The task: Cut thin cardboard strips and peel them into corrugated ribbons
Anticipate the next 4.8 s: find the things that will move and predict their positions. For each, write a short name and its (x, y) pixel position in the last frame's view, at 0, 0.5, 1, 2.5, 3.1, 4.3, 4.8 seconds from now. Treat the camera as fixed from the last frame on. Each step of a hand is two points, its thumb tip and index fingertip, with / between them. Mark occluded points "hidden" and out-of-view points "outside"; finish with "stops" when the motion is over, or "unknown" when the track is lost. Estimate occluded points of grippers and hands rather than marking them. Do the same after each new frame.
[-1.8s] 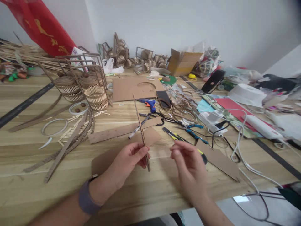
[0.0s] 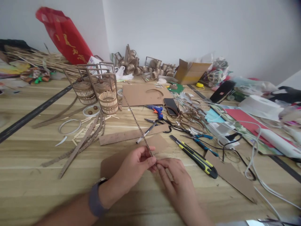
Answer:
thin cardboard strip: (141, 131) (141, 133) (143, 136) (144, 135) (154, 128) (152, 133) (147, 140)
left hand: (160, 158)/(156, 150) (161, 158)/(157, 149) (160, 157)/(158, 151) (155, 162)/(149, 169) (144, 159)/(146, 166) (147, 157)/(146, 167) (149, 162)/(149, 172)
right hand: (160, 165)/(154, 168) (158, 165)/(155, 169) (158, 165)/(154, 167) (157, 160)/(157, 164) (151, 156)/(151, 162) (154, 158)/(151, 158) (156, 158)/(156, 161)

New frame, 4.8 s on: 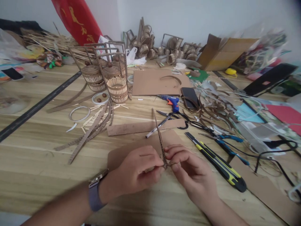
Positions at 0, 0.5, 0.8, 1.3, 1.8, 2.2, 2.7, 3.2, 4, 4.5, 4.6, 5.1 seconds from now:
thin cardboard strip: (160, 138) (162, 132) (161, 132) (162, 136) (167, 130) (161, 136) (163, 137) (160, 136) (159, 136) (157, 136) (156, 135) (149, 131)
left hand: (161, 166)/(160, 176) (157, 160)/(152, 168) (156, 157)/(154, 167) (157, 159)/(154, 168) (159, 156)/(157, 168) (162, 158)/(162, 167) (162, 159)/(161, 171) (162, 161)/(157, 168) (162, 156)/(159, 147) (155, 150)/(157, 152) (154, 148)/(154, 150) (155, 150)/(157, 150)
right hand: (170, 162)/(170, 167) (164, 161)/(162, 164) (161, 160)/(157, 163) (165, 155)/(164, 160) (165, 158)/(164, 162) (166, 161)/(165, 165) (171, 159)/(168, 163) (165, 165)/(161, 168) (173, 151)/(171, 152) (171, 151)/(170, 148) (171, 149)/(170, 147) (165, 152)/(161, 148)

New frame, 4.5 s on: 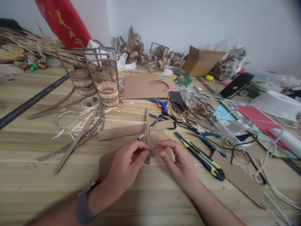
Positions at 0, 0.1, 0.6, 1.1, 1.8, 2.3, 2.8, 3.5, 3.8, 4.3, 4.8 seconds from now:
thin cardboard strip: (148, 137) (147, 136) (140, 133) (145, 137) (150, 134) (146, 133) (149, 140) (143, 133) (141, 128) (148, 134) (159, 131)
left hand: (147, 150)/(149, 152) (145, 149)/(146, 150) (147, 150)/(148, 151) (149, 152)/(152, 157) (152, 156)/(155, 161) (152, 157)/(155, 162) (152, 158)/(155, 165) (153, 159)/(151, 155) (146, 153)/(146, 154) (149, 153)/(148, 144) (147, 153)/(149, 162)
right hand: (161, 150)/(159, 147) (161, 147)/(160, 146) (156, 151)/(152, 148) (155, 151)/(155, 152) (157, 155)/(158, 161) (158, 154)/(157, 160) (158, 156)/(157, 161) (156, 158)/(154, 160) (160, 155)/(155, 158) (156, 158)/(153, 158) (152, 155)/(150, 157)

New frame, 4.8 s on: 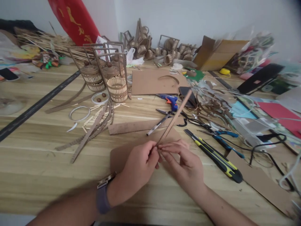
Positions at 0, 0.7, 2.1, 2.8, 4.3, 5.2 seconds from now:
thin cardboard strip: (170, 127) (164, 130) (164, 138) (158, 138) (163, 133) (159, 134)
left hand: (157, 148)/(159, 158) (163, 148)/(165, 154) (163, 155)/(164, 164) (165, 157)/(164, 166) (164, 150)/(164, 161) (163, 152)/(164, 160)
right hand: (162, 151)/(161, 152) (165, 153)/(162, 153) (172, 150)/(174, 155) (169, 153)/(168, 156) (164, 153)/(163, 151) (164, 155)/(161, 156)

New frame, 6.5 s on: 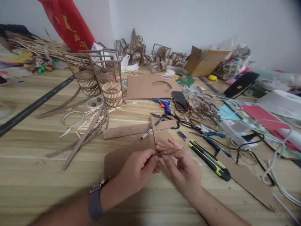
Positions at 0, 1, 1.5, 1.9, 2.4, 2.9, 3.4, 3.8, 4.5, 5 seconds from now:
thin cardboard strip: (156, 139) (159, 142) (160, 140) (156, 144) (157, 143) (155, 145) (155, 146) (156, 143) (155, 150) (154, 151)
right hand: (163, 156)/(160, 154) (166, 151)/(167, 157) (160, 156)/(158, 156) (162, 157)/(160, 158) (161, 156)/(157, 155) (161, 158)/(159, 156) (164, 154)/(161, 153) (160, 156)/(159, 155) (166, 152)/(163, 151) (162, 155)/(159, 152)

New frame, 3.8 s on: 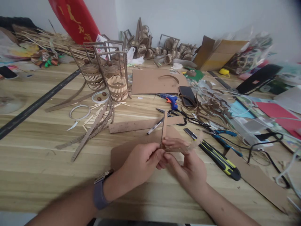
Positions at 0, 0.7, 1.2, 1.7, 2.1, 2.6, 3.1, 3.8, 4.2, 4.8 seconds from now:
thin cardboard strip: (163, 139) (162, 146) (161, 147) (163, 147) (161, 144) (161, 144) (160, 132) (166, 143) (166, 145) (164, 147)
left hand: (165, 150)/(165, 160) (167, 155)/(165, 167) (165, 154)/(164, 166) (168, 155)/(164, 165) (166, 153)/(165, 163) (155, 153)/(153, 159) (157, 145)/(155, 145) (165, 150)/(162, 155) (170, 148)/(167, 158) (161, 156)/(158, 164)
right hand: (167, 152)/(167, 151) (174, 149)/(171, 147) (169, 151)/(167, 149) (174, 149)/(170, 148) (167, 152)/(165, 152) (173, 146)/(170, 146) (166, 146)/(166, 140) (171, 151)/(171, 151) (174, 151)/(172, 150) (173, 148)/(169, 149)

